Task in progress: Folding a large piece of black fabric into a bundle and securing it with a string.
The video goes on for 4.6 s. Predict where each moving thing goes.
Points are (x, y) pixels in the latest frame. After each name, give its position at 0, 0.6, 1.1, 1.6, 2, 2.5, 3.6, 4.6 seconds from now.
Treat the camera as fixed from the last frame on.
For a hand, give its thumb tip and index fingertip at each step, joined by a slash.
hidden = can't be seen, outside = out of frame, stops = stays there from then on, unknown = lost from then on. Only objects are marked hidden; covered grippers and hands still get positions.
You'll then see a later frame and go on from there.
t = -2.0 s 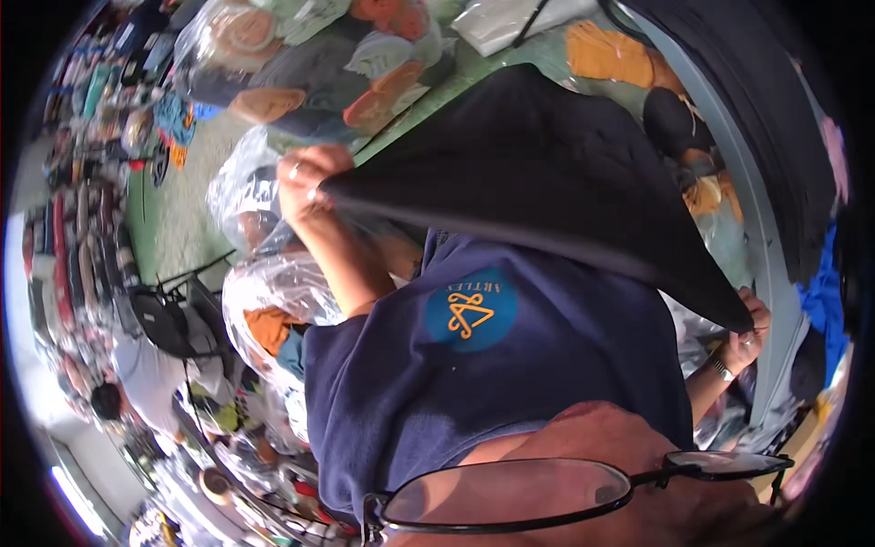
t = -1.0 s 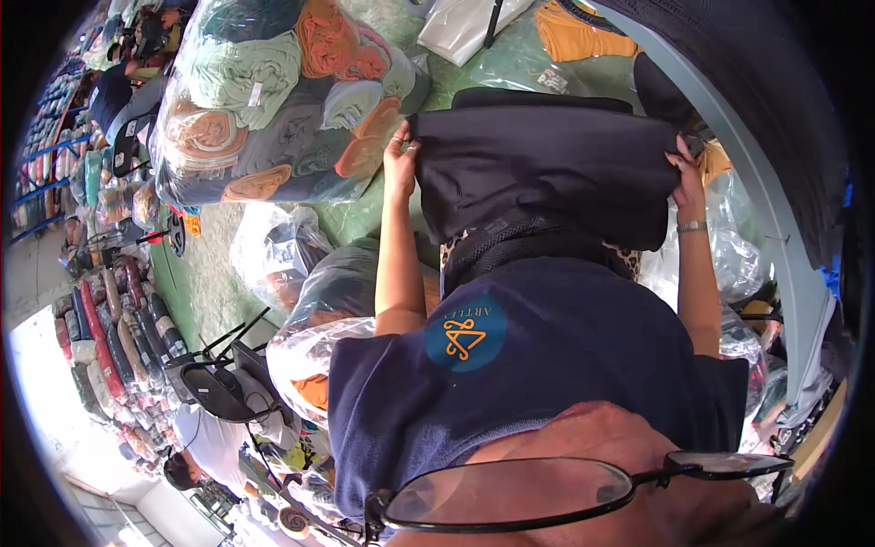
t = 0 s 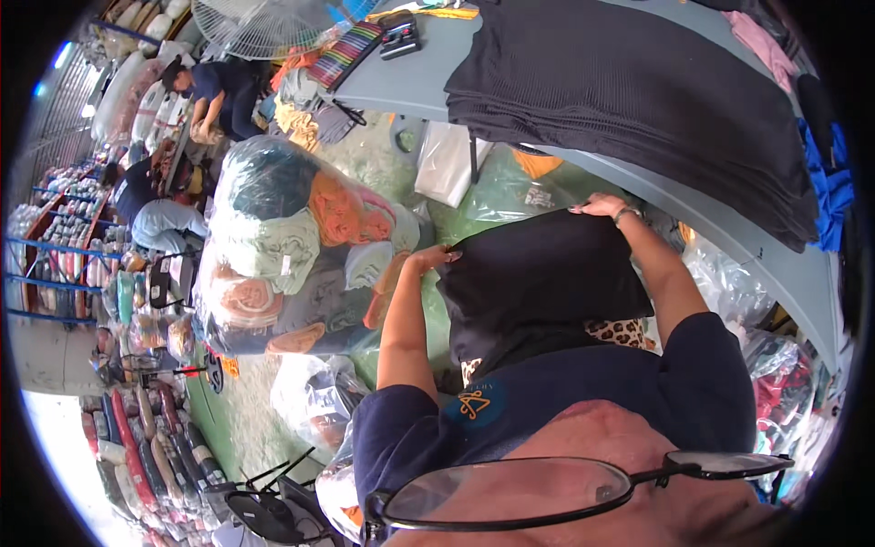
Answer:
black fabric piece: (540, 273) (545, 285) (630, 216) outside (659, 87) (657, 77) (635, 87) hidden
stack of black fabric: (629, 103) (629, 103) (629, 103) (629, 103) (629, 103) (629, 103) (639, 106) (646, 136)
left hand: (453, 256)/(453, 252) (367, 275)/(367, 261) (348, 105)/(350, 78) outside (482, 100)/(493, 82) (563, 23)/(562, 6) (495, 56)/(467, 68) (463, 142)/(485, 122)
right hand: (568, 208)/(581, 207) (693, 266)/(691, 253) unknown

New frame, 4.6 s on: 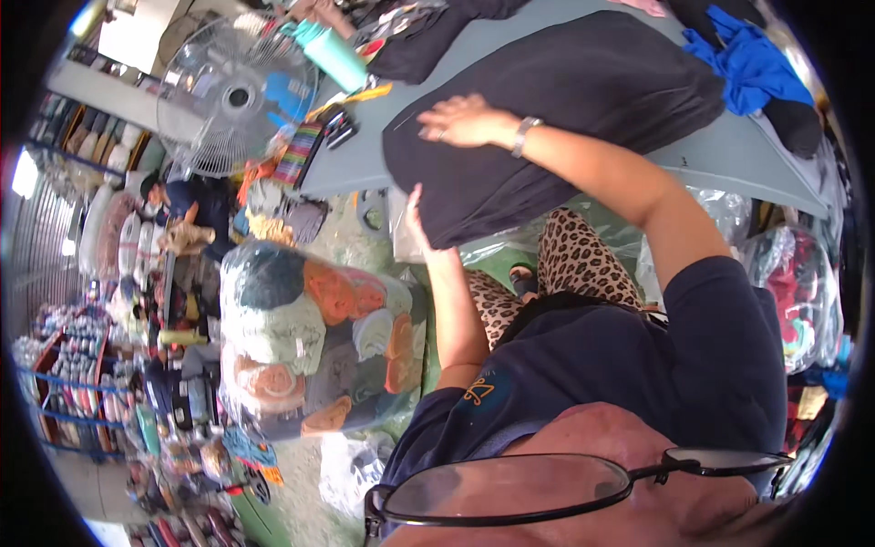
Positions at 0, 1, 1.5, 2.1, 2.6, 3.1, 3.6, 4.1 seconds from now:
stack of black fabric: (547, 123) (599, 106) (587, 118) (581, 108) (568, 99) (569, 98) (602, 108) (589, 112)
left hand: (417, 188)/(430, 167) (602, 57)/(602, 70) (597, 67)/(592, 53) (492, 57)/(489, 32) (543, 115)/(527, 99) (566, 21)/(569, 21) (635, 53)/(625, 48) (627, 63)/(617, 60)
right hand: (433, 134)/(430, 113) (616, 113)/(602, 79) (632, 83)/(597, 42) (589, 91)/(582, 70) (590, 80)/(572, 75) (575, 113)/(556, 98) (721, 119)/(708, 106) (656, 71)/(645, 49)

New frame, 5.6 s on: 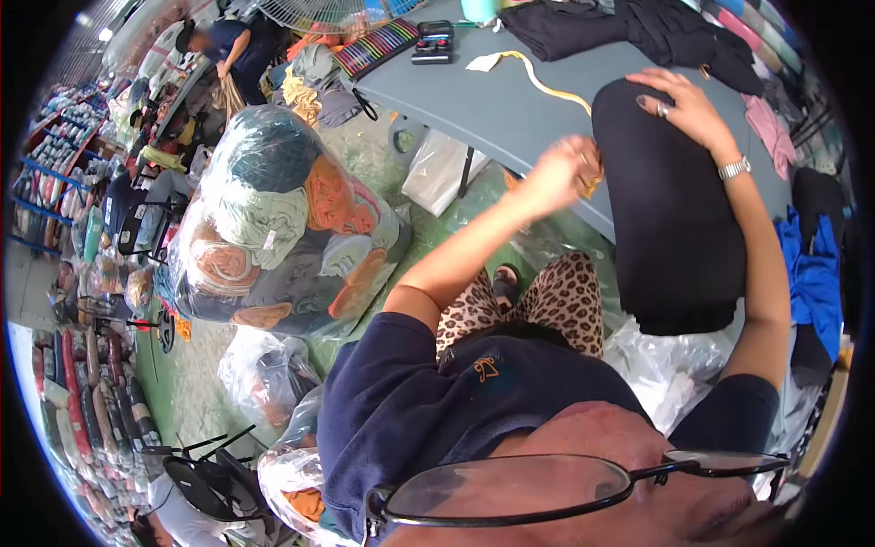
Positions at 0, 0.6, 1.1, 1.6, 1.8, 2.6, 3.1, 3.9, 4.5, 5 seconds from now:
yellow fabric string: (561, 94) (571, 107) (578, 121) (563, 68) (580, 74) (633, 70) (673, 71) (722, 168) (744, 251) (571, 165)
left hand: (577, 172)/(593, 166) (589, 200)/(596, 181) (573, 160)/(587, 140) (559, 61)/(553, 54) (584, 59)/(577, 61) (683, 65)/(692, 71) (658, 73)/(662, 70) (575, 215)/(586, 209) (586, 198)/(593, 195) (518, 145)/(528, 144)
right hand: (645, 105)/(637, 79) (642, 101)/(636, 79) (644, 96)/(643, 71) (660, 82)/(661, 72) (661, 79)/(657, 69) (689, 87)/(683, 63) (683, 85)/(679, 90) (692, 126)/(689, 117) (750, 252)/(747, 248) (764, 210)/(762, 206)

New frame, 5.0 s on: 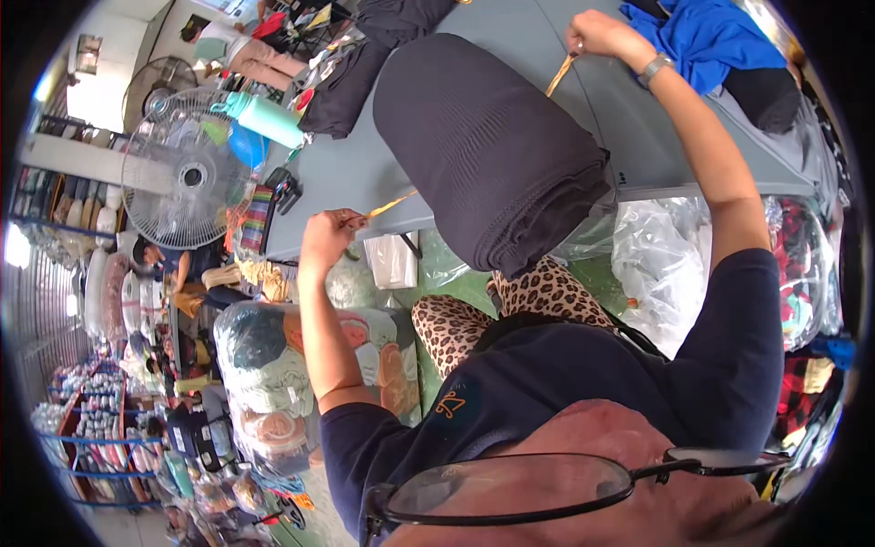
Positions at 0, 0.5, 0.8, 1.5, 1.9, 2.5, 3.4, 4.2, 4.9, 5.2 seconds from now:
yellow fabric string: (392, 204) (377, 243) (371, 199) (452, 51) (437, 86) (421, 129) (459, 70) (421, 66) (433, 122) (450, 68)
left hand: (352, 226)/(360, 217) (319, 285)/(326, 280) (298, 237)/(303, 240) (408, 77)/(411, 79) (470, 78)/(464, 71) (443, 63)/(441, 63) (436, 95)/(422, 83) (438, 94)/(436, 84) (446, 80)/(458, 88) (439, 95)/(428, 81)
right hand: (580, 43)/(576, 42) (583, 31)/(586, 33) (566, 14)/(572, 15) (419, 12)/(422, 4) (391, 61)/(381, 70) (480, 61)/(467, 65) (459, 65)/(467, 76) (452, 61)/(441, 53) (467, 87)/(440, 76) (454, 43)/(462, 47)

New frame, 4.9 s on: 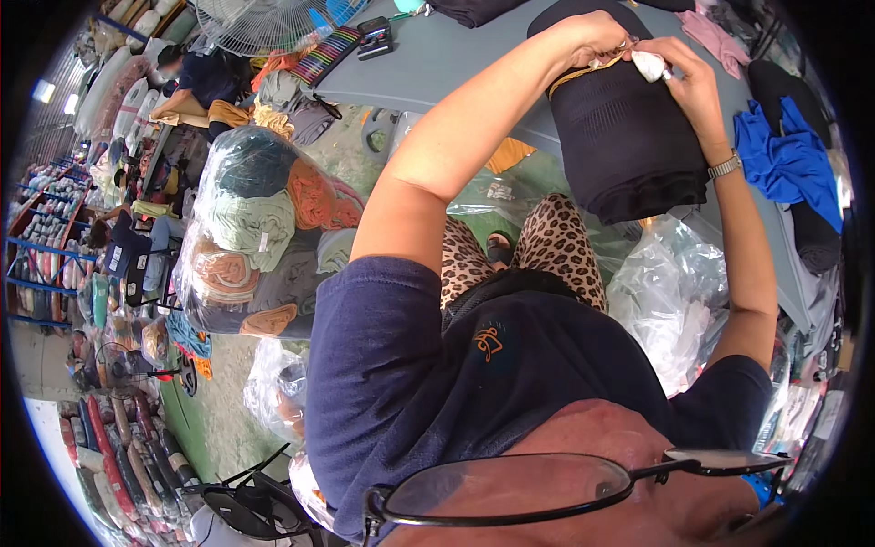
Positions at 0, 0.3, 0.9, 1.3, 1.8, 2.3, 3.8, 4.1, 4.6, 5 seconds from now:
yellow fabric string: (602, 64) (638, 41) (648, 53) (596, 58) (590, 60) (581, 64) (644, 35) (642, 37) (636, 78) (638, 39)
left hand: (628, 46)/(633, 58) (629, 51)/(623, 35) (630, 37)/(620, 38) (624, 30)/(626, 45) (624, 36)/(625, 51) (625, 34)/(627, 48) (612, 35)/(603, 38) (614, 34)/(602, 34) (582, 87)/(591, 90) (646, 4)/(650, 18)
right hand: (653, 63)/(645, 40) (647, 29)/(647, 36) (660, 30)/(661, 37) (638, 55)/(648, 53) (637, 46)/(646, 41) (636, 47)/(644, 35) outside outside/(680, 1) (683, 52)/(683, 50) outside

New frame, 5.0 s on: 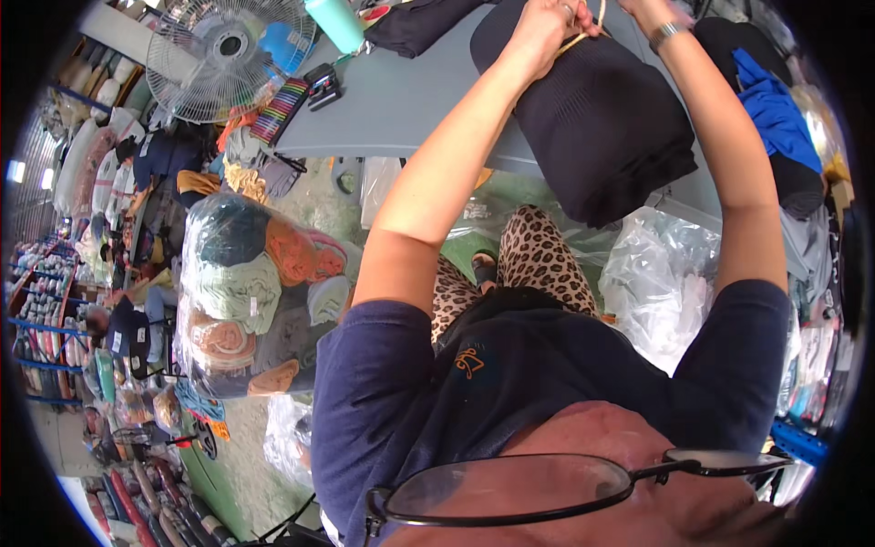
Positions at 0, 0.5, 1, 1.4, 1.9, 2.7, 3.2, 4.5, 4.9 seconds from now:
yellow fabric string: (581, 37) (593, 31) (600, 85) (613, 62) (604, 43) (599, 65) (595, 82) (588, 71) (585, 63)
left hand: outside/(589, 13) (601, 6)/(601, 34) (534, 86)/(534, 107) (592, 53)/(600, 61) (580, 69)/(617, 50) (581, 67)/(583, 67) (586, 72)/(591, 60) (574, 64)/(578, 58) (578, 64)/(573, 56)
right hand: outside outside (607, 6)/(607, 22) (617, 1)/(620, 4) (622, 6)/(622, 4) (571, 31)/(579, 38) (607, 59)/(584, 44) (606, 62)/(578, 35) (601, 59)/(593, 41)

